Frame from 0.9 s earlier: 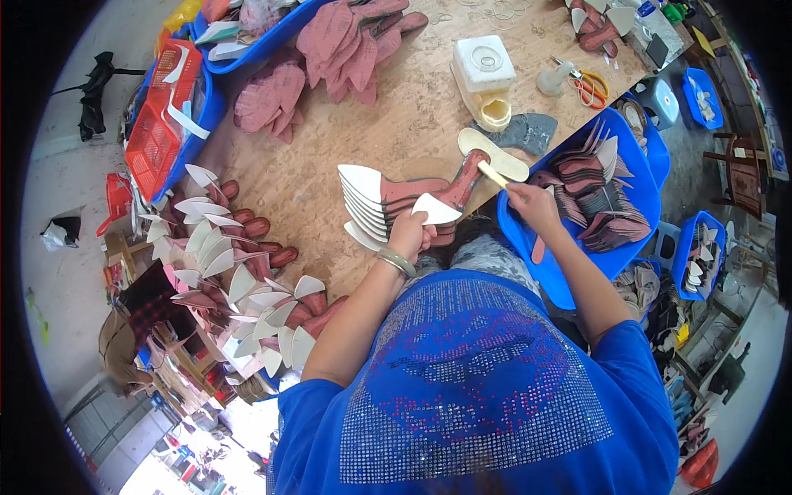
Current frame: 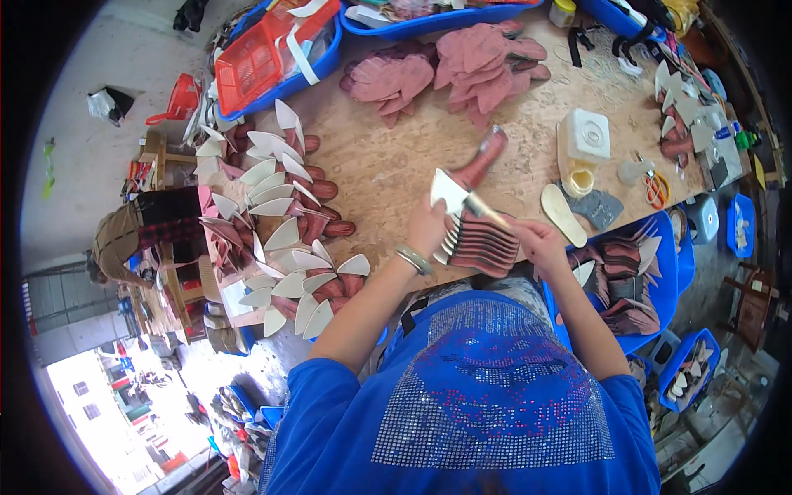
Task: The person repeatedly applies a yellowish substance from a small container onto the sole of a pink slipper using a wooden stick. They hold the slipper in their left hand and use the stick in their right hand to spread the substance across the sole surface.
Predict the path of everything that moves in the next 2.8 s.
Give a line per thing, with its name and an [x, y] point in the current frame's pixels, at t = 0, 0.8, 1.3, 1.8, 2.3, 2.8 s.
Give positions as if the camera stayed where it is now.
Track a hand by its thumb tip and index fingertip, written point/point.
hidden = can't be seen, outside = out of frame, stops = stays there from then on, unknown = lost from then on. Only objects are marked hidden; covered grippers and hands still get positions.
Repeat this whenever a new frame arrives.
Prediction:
wooden glue brush: [490, 214] [578, 218] [587, 189] [574, 234] [555, 234] [565, 232]
pink sole with white pointed toe: [469, 174] [478, 214] stops
plain pink sole piece: hidden hidden [491, 208] [518, 225] stops
left hand: [441, 198]/[443, 200] [446, 204]/[456, 184] [467, 200]/[470, 199] [498, 233]/[504, 235] stops
right hand: [520, 230]/[513, 225] [590, 235]/[586, 231] [596, 198]/[595, 197] [588, 247]/[587, 241] [566, 254]/[565, 247] [572, 248]/[572, 243]

